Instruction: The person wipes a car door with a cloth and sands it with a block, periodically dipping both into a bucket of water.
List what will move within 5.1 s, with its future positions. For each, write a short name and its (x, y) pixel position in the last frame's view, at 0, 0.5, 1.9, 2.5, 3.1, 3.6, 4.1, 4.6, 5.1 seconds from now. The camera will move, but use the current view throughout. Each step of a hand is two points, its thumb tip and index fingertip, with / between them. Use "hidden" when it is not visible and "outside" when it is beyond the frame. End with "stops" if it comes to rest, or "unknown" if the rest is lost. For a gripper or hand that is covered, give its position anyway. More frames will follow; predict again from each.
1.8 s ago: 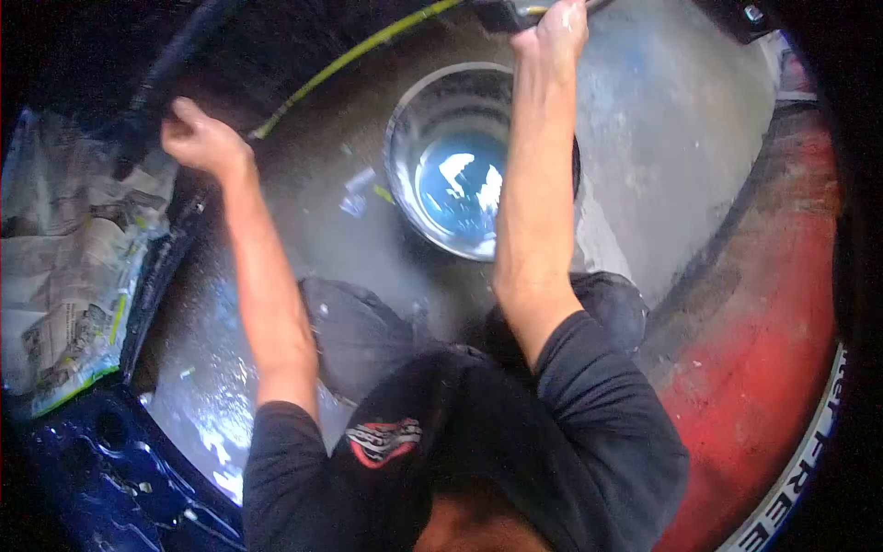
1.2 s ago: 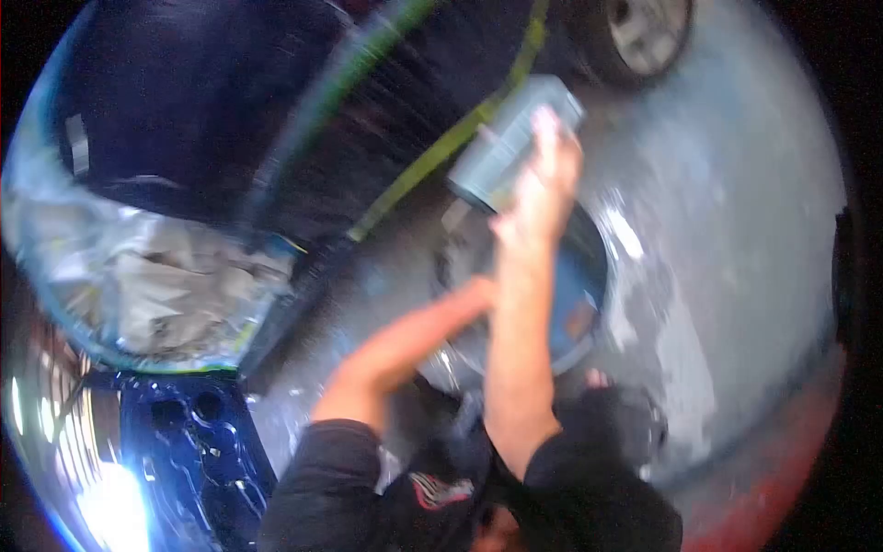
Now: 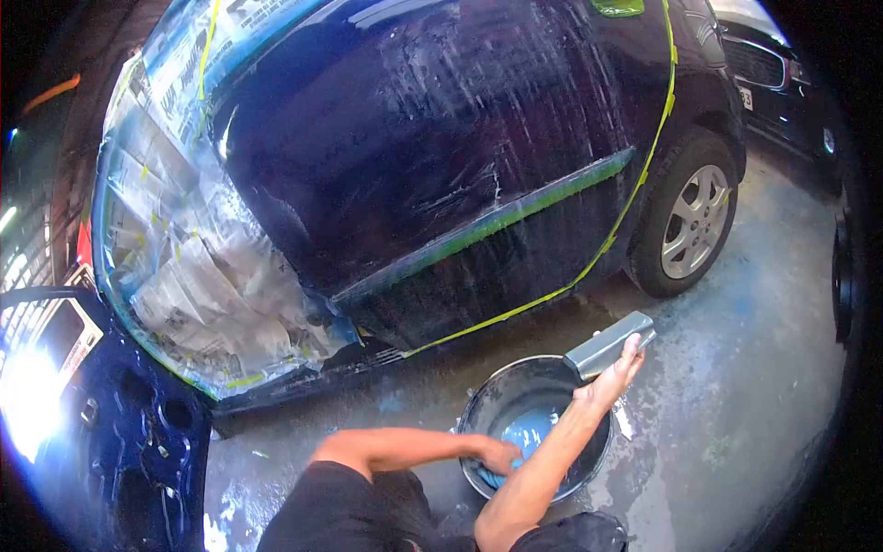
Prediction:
sanding block with sandpaper: (608, 345) (589, 339) (549, 317) (563, 401) (567, 447) (534, 432) (541, 329) (393, 134) (436, 91)
light blue cloth: (499, 472) (256, 151) (357, 169) (468, 291) (353, 72) (326, 40) (314, 38) (293, 53) (300, 49)
left hand: (517, 481)/(522, 465) (244, 134)/(243, 125) (361, 144)/(352, 101) (462, 312)/(484, 304) (352, 72)/(364, 44) (331, 12)/outside (318, 41)/(316, 8) (291, 51)/(297, 28) (295, 50)/(300, 25)
right hand: (640, 334)/(636, 333) (617, 328)/(618, 323) (539, 302)/(562, 278) (545, 413)/(549, 405) (542, 438)/(546, 432) (521, 429)/(531, 428) (526, 316)/(570, 307) (394, 150)/(406, 108) (425, 109)/(455, 74)

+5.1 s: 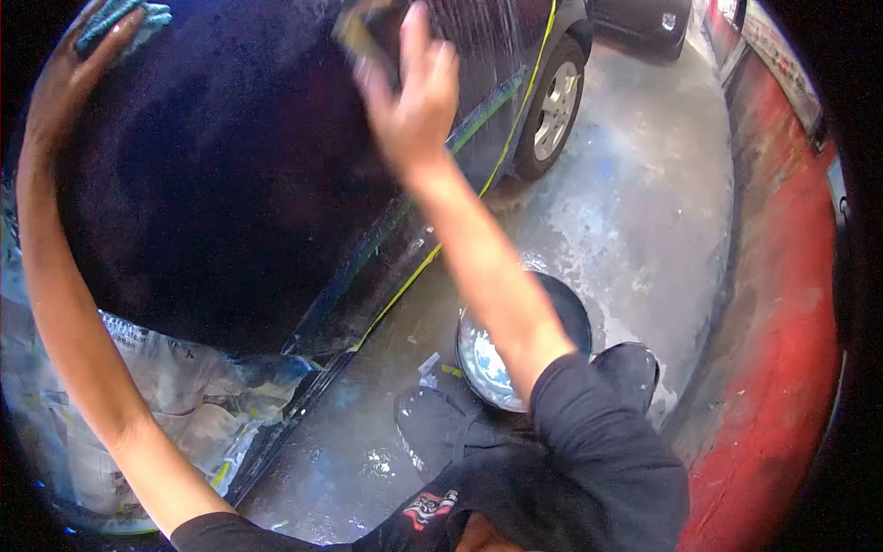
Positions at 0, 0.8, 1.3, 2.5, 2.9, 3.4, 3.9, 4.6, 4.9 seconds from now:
sanding block with sandpaper: (378, 39) (390, 61) outside outside outside outside outside outside outside
light blue cloth: (124, 23) (125, 29) (118, 34) (112, 26) (69, 74) (39, 129) stops
right hand: (357, 66)/(412, 16) (368, 89)/(428, 32) outside outside (236, 4)/outside outside unknown

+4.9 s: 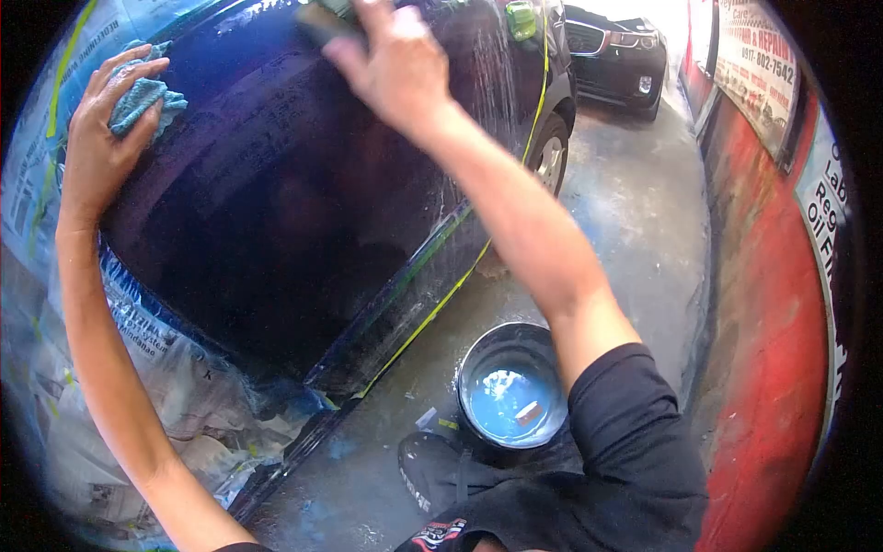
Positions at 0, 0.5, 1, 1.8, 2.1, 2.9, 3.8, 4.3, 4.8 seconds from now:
sanding block with sandpaper: (335, 19) hidden hidden (482, 49) (431, 137) (420, 202) (413, 186) (473, 99) (504, 50)
light blue cloth: (145, 102) (146, 104) (145, 105) (141, 102) (139, 106) (166, 109) (169, 103) (132, 108) (138, 110)
left hand: (142, 102)/(158, 59) (144, 100)/(161, 58) (138, 102)/(157, 59) (138, 97)/(156, 57) (139, 110)/(150, 67) (158, 87)/(167, 58) (163, 85)/(173, 59) (125, 107)/(142, 71) (129, 102)/(145, 62)
right hand: (332, 37)/outside outside (432, 12)/outside (463, 38)/(506, 26) (414, 158)/(461, 122) (395, 219)/(446, 187) (394, 212)/(438, 173) (455, 108)/(501, 81) (488, 55)/(526, 47)

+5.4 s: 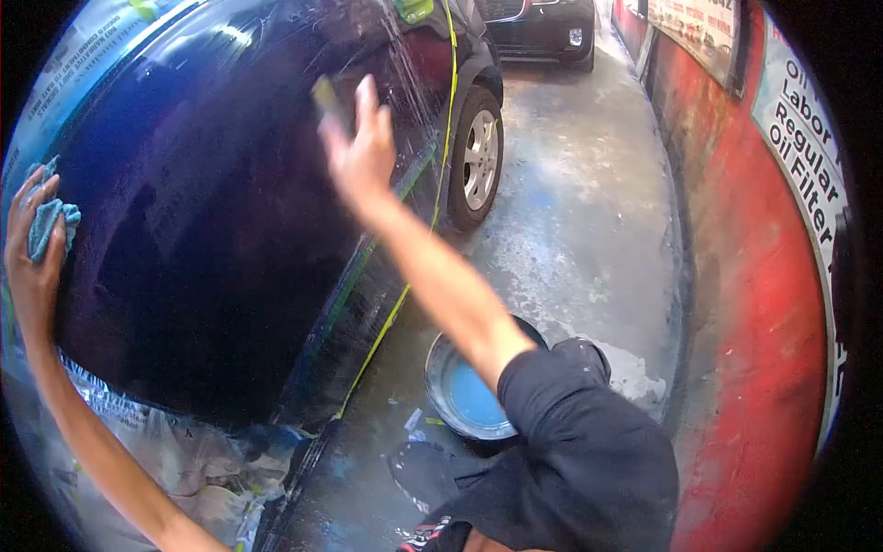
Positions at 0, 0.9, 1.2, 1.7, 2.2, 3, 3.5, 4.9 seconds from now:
sanding block with sandpaper: (342, 108) (340, 150) (376, 65) (284, 111) (263, 143) (328, 42) (322, 30) (200, 220)
left hand: (44, 218)/(47, 179) (53, 225)/(52, 189) (55, 231)/(55, 200) (54, 247)/(52, 218) (53, 231)/(51, 202) (55, 222)/(49, 197) (47, 221)/(48, 184) (49, 219)/(49, 183)
right hand: (326, 122)/(374, 80) (323, 167)/(373, 125) (356, 68)/(397, 50) (258, 116)/(301, 67) (247, 168)/(292, 106) (293, 48)/(338, 13) (300, 48)/(349, 9) (214, 251)/(215, 186)

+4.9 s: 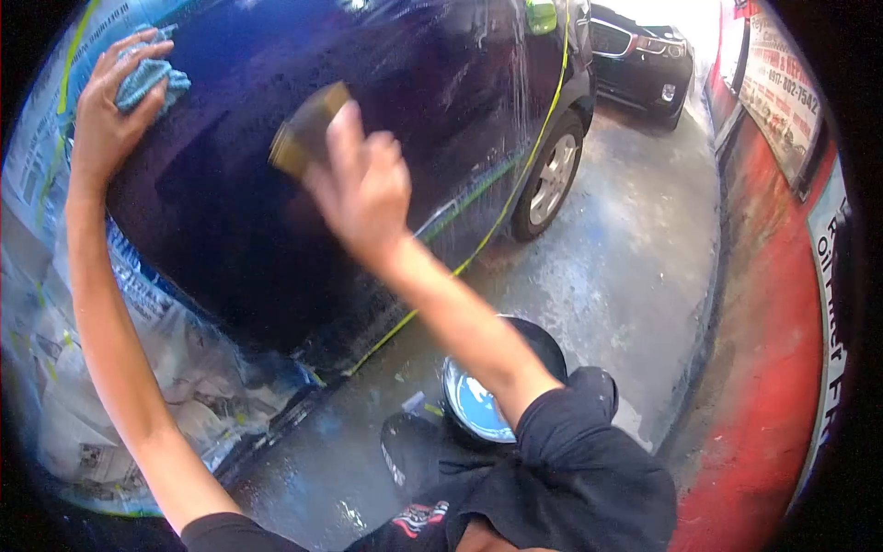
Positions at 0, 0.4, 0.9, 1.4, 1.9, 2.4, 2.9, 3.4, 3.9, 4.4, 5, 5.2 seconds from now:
sanding block with sandpaper: (315, 135) (381, 106) (369, 188) (388, 184) (413, 162) (473, 124) (460, 106) (441, 83) (438, 90) (435, 97) (398, 142) (469, 78)
light blue cloth: (149, 80) (150, 96) hidden hidden hidden hidden hidden hidden hidden (171, 84) (135, 91) (139, 88)
left hand: (149, 78)/(163, 43) (173, 79)/(169, 55) unknown
right hand: (313, 170)/(346, 109) (356, 124)/(420, 79) (351, 213)/(396, 174) (373, 209)/(419, 170) (391, 189)/(436, 151) (455, 131)/(501, 115) (434, 88)/(483, 67) (408, 61)/(462, 32) (440, 65)/(484, 47) (416, 118)/(469, 87) (383, 172)/(421, 123) (439, 98)/(499, 78)

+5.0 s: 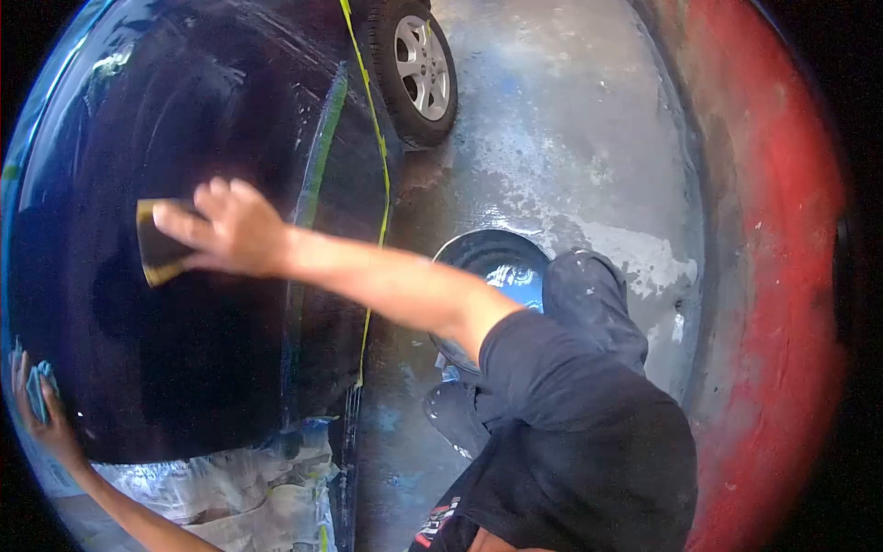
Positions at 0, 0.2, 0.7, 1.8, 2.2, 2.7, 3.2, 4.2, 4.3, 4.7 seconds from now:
sanding block with sandpaper: (168, 241) (179, 110) (189, 126) (140, 255) (154, 262) (135, 217) hidden hidden hidden hidden
light blue cloth: (40, 386) (40, 386) (38, 383) (40, 379) (39, 384) (36, 372) hidden hidden hidden (28, 324)
left hand: (37, 383)/(25, 359) (38, 381)/(25, 357) (36, 380)/(25, 362) (35, 373)/(22, 352) (40, 378)/(27, 361) (41, 366)/(29, 354) (35, 323)/(16, 312) unknown
right hand: (190, 266)/(160, 215) (177, 153)/(202, 77) (191, 158)/(220, 84) (164, 271)/(137, 220) (177, 274)/(150, 213) (159, 238)/(137, 179) (201, 65)/(233, 19) unknown

